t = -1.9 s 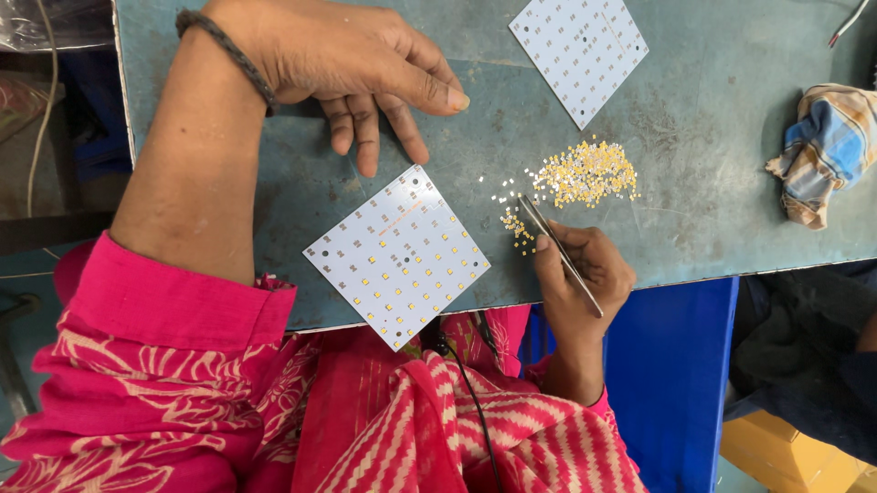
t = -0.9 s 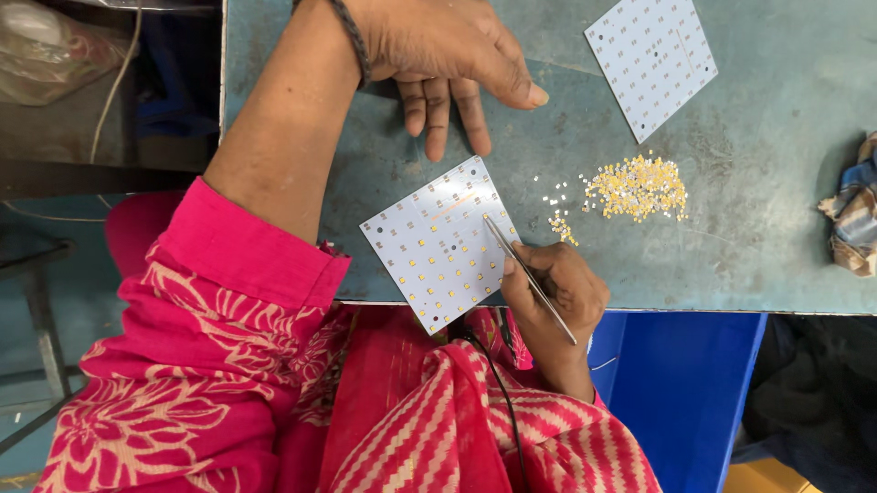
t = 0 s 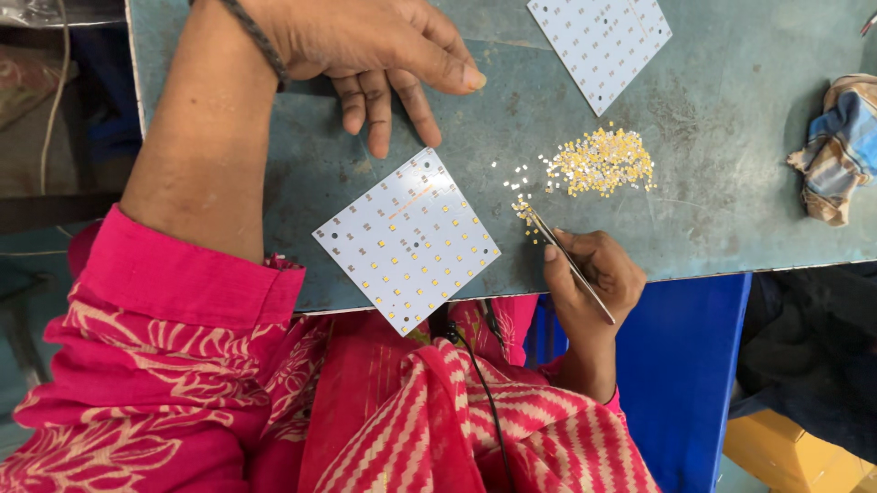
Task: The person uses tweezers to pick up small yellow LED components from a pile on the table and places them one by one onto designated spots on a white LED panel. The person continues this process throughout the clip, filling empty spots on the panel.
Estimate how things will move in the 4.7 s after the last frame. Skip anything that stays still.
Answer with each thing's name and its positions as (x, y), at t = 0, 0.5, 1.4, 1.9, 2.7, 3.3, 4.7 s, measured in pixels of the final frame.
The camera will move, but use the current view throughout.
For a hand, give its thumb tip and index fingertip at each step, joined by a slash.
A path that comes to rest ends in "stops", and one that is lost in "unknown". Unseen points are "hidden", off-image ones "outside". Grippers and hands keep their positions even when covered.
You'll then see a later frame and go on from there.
metal tweezers: (570, 264) (485, 285) (583, 269) (576, 269) (459, 289) (588, 274) (440, 295)
left hand: (463, 87)/(454, 76) (461, 90)/(447, 78) (463, 84)/(451, 75) (465, 85)/(453, 74) (458, 88)/(442, 70) (462, 81)/(452, 74) (451, 83)/(434, 60)
right hand: (553, 244)/(566, 249) (463, 264)/(481, 268) (567, 246)/(579, 252) (559, 250)/(571, 250) (435, 264)/(454, 271) (572, 252)/(585, 255) (414, 271)/(430, 270)

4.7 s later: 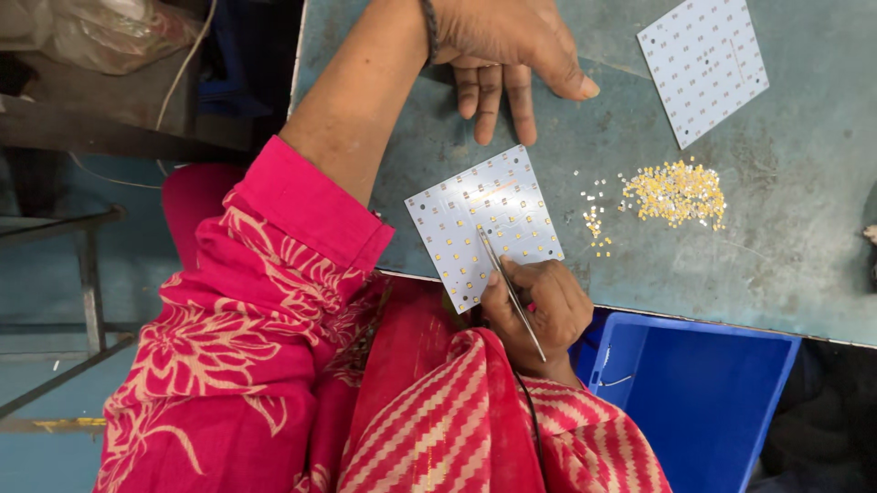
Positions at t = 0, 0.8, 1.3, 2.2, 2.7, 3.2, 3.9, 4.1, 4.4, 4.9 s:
metal tweezers: (513, 294) (646, 299) (645, 297) (549, 267) (577, 283) (649, 318) (600, 280) (573, 256) (573, 258) (666, 306)
left hand: (579, 97)/(552, 77) (575, 90)/(562, 87) (574, 90)/(558, 85) (588, 98)/(564, 89) (589, 99)/(567, 93) (575, 101)/(563, 96) (588, 99)/(565, 95) (590, 100)/(567, 106) stops
right hand: (492, 267)/(508, 269) (630, 279)/(647, 288) (629, 274)/(645, 283) (532, 247)/(545, 245) (558, 261)/(573, 263) (631, 299)/(647, 301) (582, 260)/(596, 262) (551, 237)/(569, 233) (550, 237)/(567, 235) (651, 278)/(660, 284)

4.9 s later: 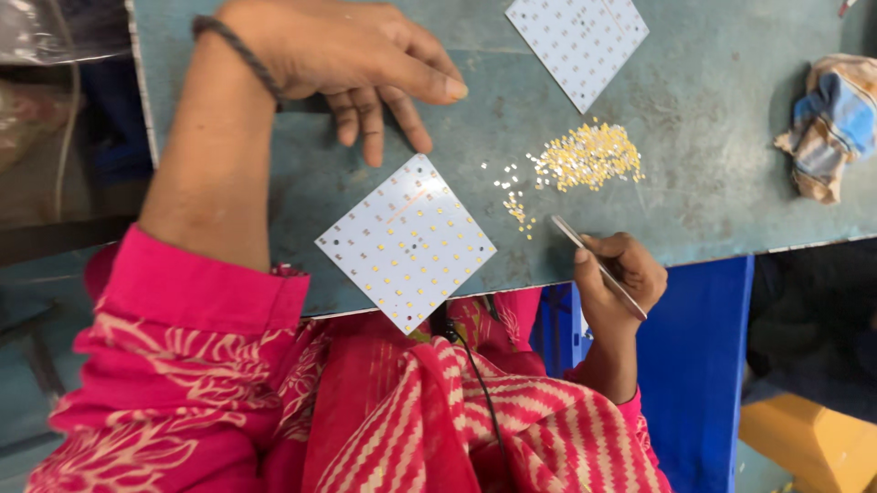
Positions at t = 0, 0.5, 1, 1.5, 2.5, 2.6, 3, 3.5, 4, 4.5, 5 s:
metal tweezers: (599, 267) (584, 267) (566, 271) (490, 245) (562, 238) (562, 239) (547, 234) (552, 234) (520, 264) (453, 261) (470, 263)
left hand: (454, 93)/(447, 91) (452, 91)/(447, 81) (456, 90)/(450, 84) (458, 93)/(455, 84) (464, 88)/(447, 84) (465, 88)/(448, 84) (457, 91)/(452, 89) (460, 90)/(453, 86) (454, 86)/(451, 78) (451, 83)/(447, 79) (448, 83)/(444, 72)
right hand: (579, 242)/(589, 246) (562, 251)/(583, 257) (541, 247)/(556, 252) (462, 228)/(478, 223) (544, 214)/(548, 216) (544, 215)/(550, 215) (526, 214)/(538, 209) (532, 216)/(542, 207) (493, 237)/(503, 236) (431, 243)/(448, 243) (445, 246)/(456, 239)

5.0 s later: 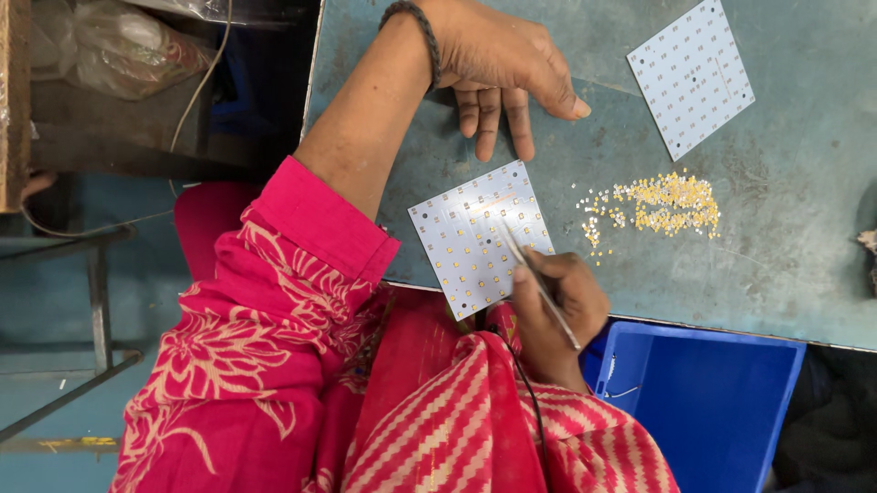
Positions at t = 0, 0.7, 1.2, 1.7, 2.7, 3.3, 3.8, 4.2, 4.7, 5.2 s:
metal tweezers: (540, 283) (609, 302) (643, 300) (646, 305) (720, 159) (638, 236) (655, 174) (729, 228) (696, 224) (754, 278)
white LED panel with yellow LEDs: (482, 240) (495, 220) (502, 235) (500, 234) (493, 130) (477, 163) (469, 131) (486, 208) stops
pile of small yellow LEDs: (669, 204) (669, 204) (669, 204) (669, 204) (669, 204) (669, 204) (669, 204) (669, 204) (738, 201) (706, 213)
left hand: (570, 118)/(555, 111) (483, 92)/(477, 73) (413, 183)/(440, 140) (445, 180)/(465, 123) (449, 41)/outside (404, 132)/(401, 50) (402, 128)/(385, 43) (497, 46)/outside outside/(563, 24) (550, 45)/(540, 63)
right hand: (520, 262)/(531, 259) (629, 314)/(615, 330) (660, 306)/(639, 326) (664, 312)/(642, 331) (758, 189)/(728, 205) (658, 245)/(627, 256) (682, 194)/(648, 195) (753, 245)/(717, 235) (697, 218)/(686, 227) (765, 272)/(744, 275)

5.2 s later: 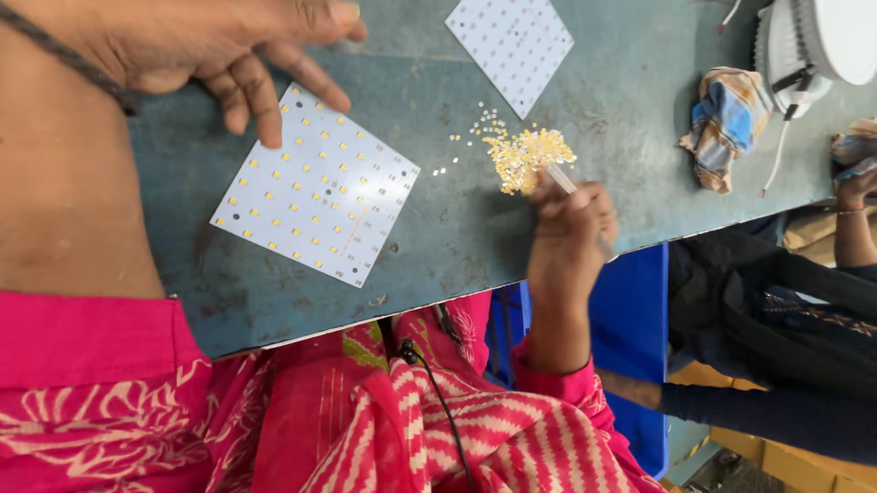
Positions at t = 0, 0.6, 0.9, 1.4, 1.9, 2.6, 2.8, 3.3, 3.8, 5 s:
metal tweezers: (578, 205) (514, 289) (514, 280) (512, 290) (506, 282) (390, 348) (400, 345) (501, 291) (426, 353) (499, 249)
pile of small yellow LEDs: (529, 156) (515, 175) stops
left hand: (310, 22)/(321, 43) (324, 82)/(334, 76) (289, 98)/(365, 96) (365, 105)/(352, 117) (305, 122)/(360, 138) (366, 91)/(357, 96) (372, 90)/(357, 101) (366, 85)/(344, 138) (349, 78)/(398, 104) (351, 105)/(348, 101)
right hand: (584, 198)/(571, 205) (491, 272)/(506, 271) (495, 264)/(511, 265) (490, 270)/(507, 271) (486, 268)/(501, 267) (360, 332)/(375, 325) (371, 333)/(385, 324) (482, 278)/(502, 278) (399, 338)/(421, 337) (481, 231)/(489, 226)

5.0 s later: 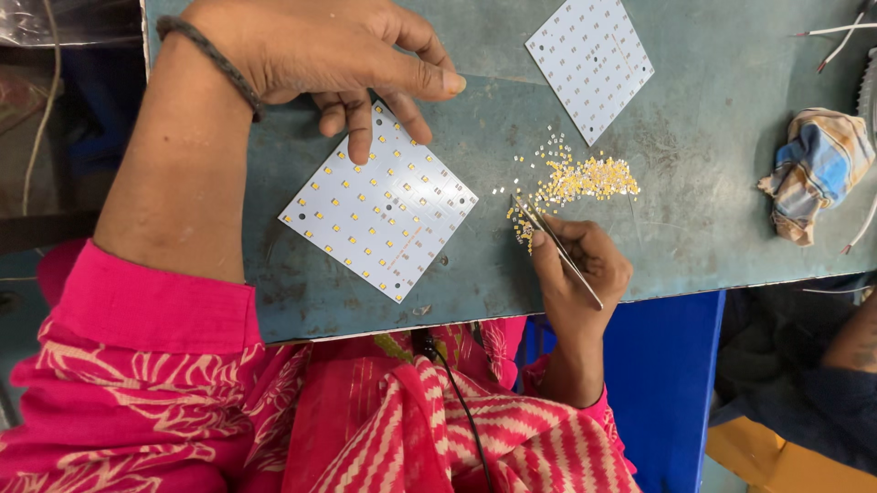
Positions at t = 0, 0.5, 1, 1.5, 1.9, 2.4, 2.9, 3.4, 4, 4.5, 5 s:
metal tweezers: (558, 252) (556, 256) (506, 293) (454, 321) (550, 277) (541, 285) (547, 275) (544, 277) (474, 292) (544, 277) (544, 272)
left hand: (446, 88)/(436, 82) (443, 86)/(434, 82) (445, 87)/(434, 81) (456, 105)/(416, 124) (448, 89)/(438, 78) (445, 88)/(434, 78) (442, 92)/(433, 82) (440, 91)/(435, 86) (442, 94)/(425, 84) (444, 88)/(433, 77) (438, 86)/(429, 78)
right hand: (542, 231)/(550, 227) (539, 235)/(546, 230) (485, 276)/(501, 277) (428, 303)/(445, 304) (531, 256)/(539, 253) (525, 264)/(536, 259) (530, 257)/(542, 259) (528, 259)/(541, 263) (448, 274)/(464, 273) (521, 254)/(535, 255) (527, 254)/(538, 254)

